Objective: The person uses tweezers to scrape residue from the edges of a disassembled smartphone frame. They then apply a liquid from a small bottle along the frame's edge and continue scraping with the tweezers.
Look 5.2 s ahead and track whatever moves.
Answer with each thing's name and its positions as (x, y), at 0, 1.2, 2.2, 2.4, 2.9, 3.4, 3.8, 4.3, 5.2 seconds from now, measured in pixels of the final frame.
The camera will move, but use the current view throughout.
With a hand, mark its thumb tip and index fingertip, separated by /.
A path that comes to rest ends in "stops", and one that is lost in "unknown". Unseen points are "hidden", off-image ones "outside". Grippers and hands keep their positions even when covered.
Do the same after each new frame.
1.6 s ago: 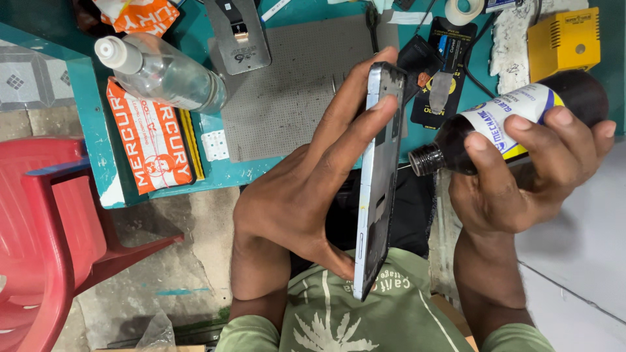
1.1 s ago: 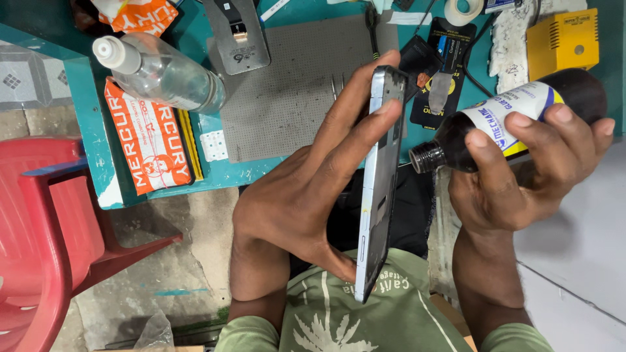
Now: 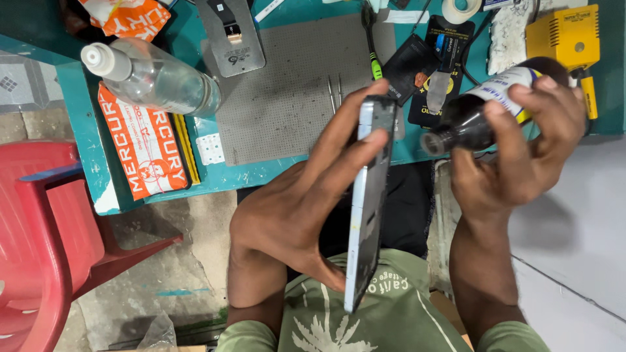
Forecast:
smartphone frame: (370, 200) (289, 136) (291, 140) (291, 141) (288, 144) (289, 147) (290, 146) (289, 149) (291, 142)
dark brown glue remover bottle: (499, 106) (453, 105) stops
metal tweezers: (335, 94) (335, 94) (361, 83) (351, 93) (339, 77) (330, 77) (328, 78) (325, 81) (324, 82)
left hand: (355, 310)/(369, 139) (316, 196)/(278, 99) (313, 204)/(282, 102) (313, 204)/(282, 104) (311, 208)/(277, 110) (310, 209)/(278, 111) (311, 209)/(281, 107) (309, 211)/(279, 116) (312, 204)/(284, 108)
right hand: (462, 120)/(489, 106) (359, 126)/(335, 109) (324, 110)/(329, 92) (312, 118)/(319, 106) (308, 112)/(316, 94) (304, 111)/(314, 87) (303, 113)/(314, 89) (301, 114)/(310, 92) (306, 113)/(312, 96)

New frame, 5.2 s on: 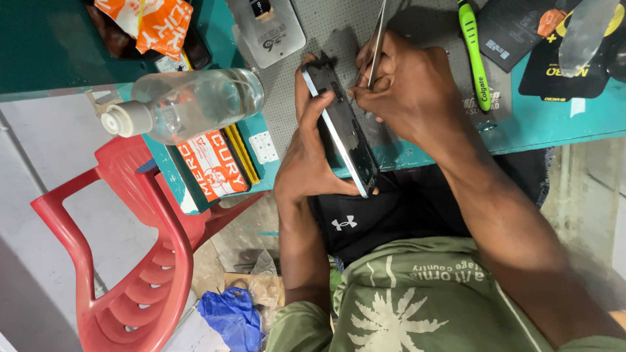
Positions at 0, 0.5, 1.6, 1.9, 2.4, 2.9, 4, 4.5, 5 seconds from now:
smartphone frame: (340, 127) (339, 126) (337, 125) (339, 123) (343, 114) (345, 108) stops
metal tweezers: (376, 41) (378, 40) (412, 51) (445, 153) (437, 179) (427, 188) (421, 191) stops
left hand: (372, 191)/(324, 92) (373, 190)/(322, 91) (372, 190)/(320, 89) (374, 188)/(319, 81) (379, 184)/(327, 74) (385, 175)/(328, 67) (389, 169)/(326, 66) stops
right hand: (355, 89)/(362, 61) (352, 86)/(364, 58) (359, 100)/(374, 72) (393, 136)/(406, 118) (416, 168)/(417, 146) (424, 173)/(412, 170) (419, 179)/(408, 172) (419, 178)/(406, 173) (413, 178)/(404, 171)

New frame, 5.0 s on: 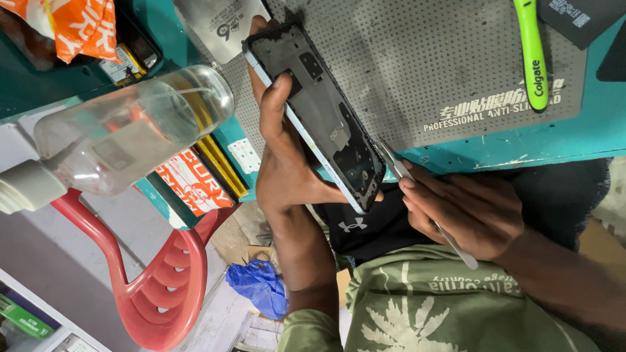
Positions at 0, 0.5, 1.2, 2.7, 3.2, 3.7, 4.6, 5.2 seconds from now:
metal tweezers: (426, 203) (426, 203) (399, 195) (430, 209) (420, 212) (423, 222) (430, 221) (433, 227)
left hand: (385, 184)/(276, 75) (382, 191)/(275, 74) (382, 192)/(275, 74) (379, 188)/(273, 77) (382, 189)/(276, 76) (378, 190)/(274, 75) (376, 195)/(273, 76) (374, 187)/(271, 75)
right hand: (421, 189)/(409, 182) (412, 189)/(407, 180) (393, 179)/(385, 167) (409, 192)/(405, 172) (403, 194)/(398, 174) (399, 200)/(397, 175) (416, 203)/(414, 190) (413, 203)/(416, 185)

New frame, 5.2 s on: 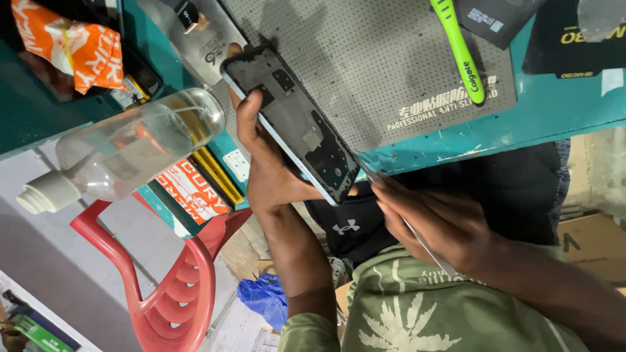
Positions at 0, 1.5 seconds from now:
left hand: (354, 189)/(252, 94) (361, 189)/(270, 89)

